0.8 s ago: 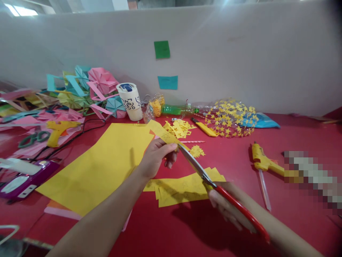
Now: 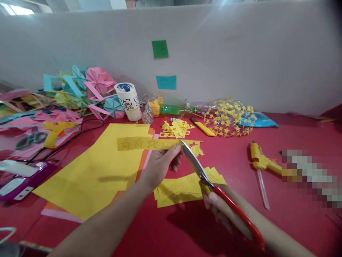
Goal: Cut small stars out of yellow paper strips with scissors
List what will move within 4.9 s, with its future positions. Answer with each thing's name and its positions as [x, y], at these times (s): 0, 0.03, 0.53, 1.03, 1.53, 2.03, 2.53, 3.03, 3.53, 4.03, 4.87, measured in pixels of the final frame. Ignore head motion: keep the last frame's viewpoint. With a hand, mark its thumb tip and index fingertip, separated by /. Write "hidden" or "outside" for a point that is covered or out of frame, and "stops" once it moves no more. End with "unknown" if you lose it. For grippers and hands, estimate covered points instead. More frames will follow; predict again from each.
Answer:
yellow paper strip with star outlines: [156, 144] [156, 144] [154, 148] [155, 145] [166, 122] [175, 125] [180, 124] [180, 127] [177, 128] [182, 131] [182, 130]
left hand: [180, 145]/[181, 157] [180, 145]/[181, 158] [181, 146]/[182, 158] [180, 146]/[182, 157] [174, 142]/[174, 150] [174, 141]/[174, 149] [176, 141]/[174, 150] stops
right hand: [207, 191]/[210, 207] [207, 191]/[210, 207] [204, 186]/[210, 208] [200, 187]/[213, 208] [200, 188]/[214, 206] [199, 188]/[213, 205] [200, 190]/[215, 205] [202, 189]/[216, 206] [201, 187]/[216, 203] [201, 190]/[212, 206] [199, 192]/[215, 205]

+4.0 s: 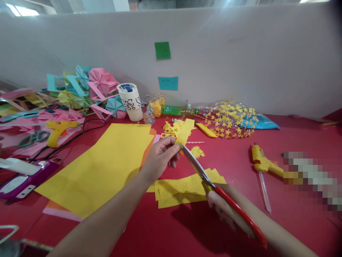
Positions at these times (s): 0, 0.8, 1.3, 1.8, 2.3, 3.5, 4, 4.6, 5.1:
yellow paper strip with star outlines: [184, 132] [184, 131] [183, 133] [180, 136] [173, 134] [182, 130] [192, 138] [200, 143] [204, 150]
left hand: [181, 145]/[177, 153] [179, 145]/[177, 153] [179, 145]/[176, 153] [177, 145]/[175, 155] [182, 149]/[181, 158] [178, 145]/[177, 153] stops

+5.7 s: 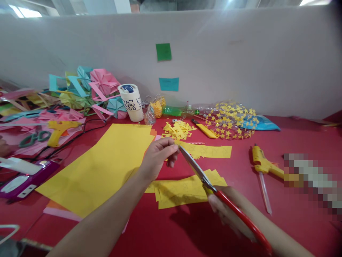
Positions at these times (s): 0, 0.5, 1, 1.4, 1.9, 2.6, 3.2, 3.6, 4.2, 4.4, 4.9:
red-handled scissors: [214, 191] [214, 190] [213, 189] [213, 190] [213, 189] [213, 190] [214, 192] [212, 189] [209, 186] [213, 181] [216, 175]
yellow paper strip with star outlines: [206, 151] [207, 151] [206, 147] [191, 138] [190, 138] [189, 139] [187, 138] [186, 140] [185, 143] stops
small yellow paper star: hidden hidden hidden hidden hidden hidden [178, 149] [179, 150] [170, 150] [168, 150] hidden
left hand: [177, 146]/[176, 152] [177, 146]/[175, 153] [176, 145]/[174, 150] [180, 148]/[178, 153] [182, 150]/[180, 156] [181, 149]/[179, 155] [178, 152]/[176, 155] [180, 151]/[177, 157] [170, 152]/[167, 156] [176, 153]/[172, 157] [201, 189]/[197, 191]

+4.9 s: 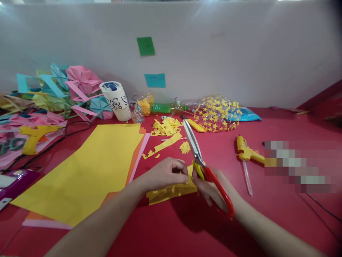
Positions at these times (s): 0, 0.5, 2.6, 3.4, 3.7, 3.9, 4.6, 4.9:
red-handled scissors: [203, 166] [211, 162] [200, 177] [200, 179] [199, 178] stops
left hand: [188, 181]/[185, 183] [192, 169]/[189, 177] [167, 146]/[165, 152] [166, 146]/[166, 154] [166, 145]/[168, 154] stops
right hand: [192, 176]/[196, 182] [196, 168]/[201, 176] [193, 182]/[203, 195] [190, 184]/[206, 192] [189, 185]/[203, 195] [189, 184]/[200, 197] stops

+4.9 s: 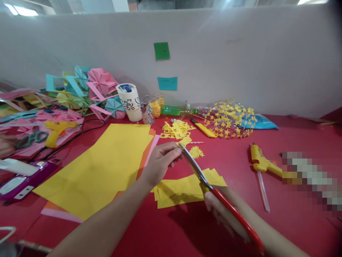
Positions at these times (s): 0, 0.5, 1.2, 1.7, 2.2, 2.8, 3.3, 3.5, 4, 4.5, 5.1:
red-handled scissors: [211, 188] [209, 183] [226, 166] [224, 165] [224, 167] [226, 167] [230, 165] [225, 171] [218, 177] [215, 183] [214, 183]
yellow paper strip with star outlines: [184, 142] [184, 142] [184, 142] [184, 144] [180, 146] [187, 151] [199, 190] [199, 192] [178, 158] [176, 168] [174, 170]
left hand: [181, 149]/[181, 159] [178, 147]/[177, 158] [196, 157]/[192, 161] [180, 143]/[174, 145] [176, 149]/[174, 146] [190, 147]/[186, 147] [207, 189]/[207, 191] [210, 184]/[210, 186] [182, 146]/[182, 151] [184, 149]/[184, 155] [184, 149]/[185, 155]
right hand: [199, 189]/[212, 209] [200, 187]/[211, 203] [214, 164]/[221, 179] [212, 165]/[222, 178] [211, 167]/[223, 179] [213, 168]/[222, 181] [214, 173]/[227, 188] [208, 177]/[221, 190] [208, 188]/[222, 194] [204, 193]/[217, 200] [205, 187]/[217, 203]

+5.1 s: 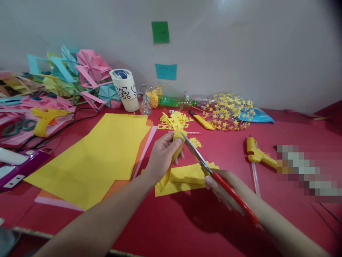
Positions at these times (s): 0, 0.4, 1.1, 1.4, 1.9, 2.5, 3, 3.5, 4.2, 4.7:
red-handled scissors: [211, 172] [211, 172] [212, 172] [212, 172] [212, 174] [211, 175] [212, 173] [211, 170] [214, 164] [209, 173]
yellow paper strip with star outlines: [172, 158] [172, 158] [171, 159] [171, 159] [194, 169] [193, 168] [170, 157] [168, 145] [179, 133] [157, 128]
left hand: [182, 138]/[183, 145] [182, 138]/[182, 145] [182, 138]/[182, 145] [182, 138]/[181, 145] [180, 140]/[178, 153] [180, 140]/[179, 153] [178, 134]/[175, 143] [178, 132]/[176, 133] [188, 145]/[187, 153] [174, 132]/[178, 145]
right hand: [202, 176]/[212, 191] [202, 175]/[213, 190] [201, 175]/[216, 190] [201, 177]/[217, 189] [202, 177]/[213, 192] [203, 177]/[215, 195] [200, 178]/[213, 192] [200, 176]/[216, 187] [208, 165]/[213, 185] [198, 176]/[211, 190]

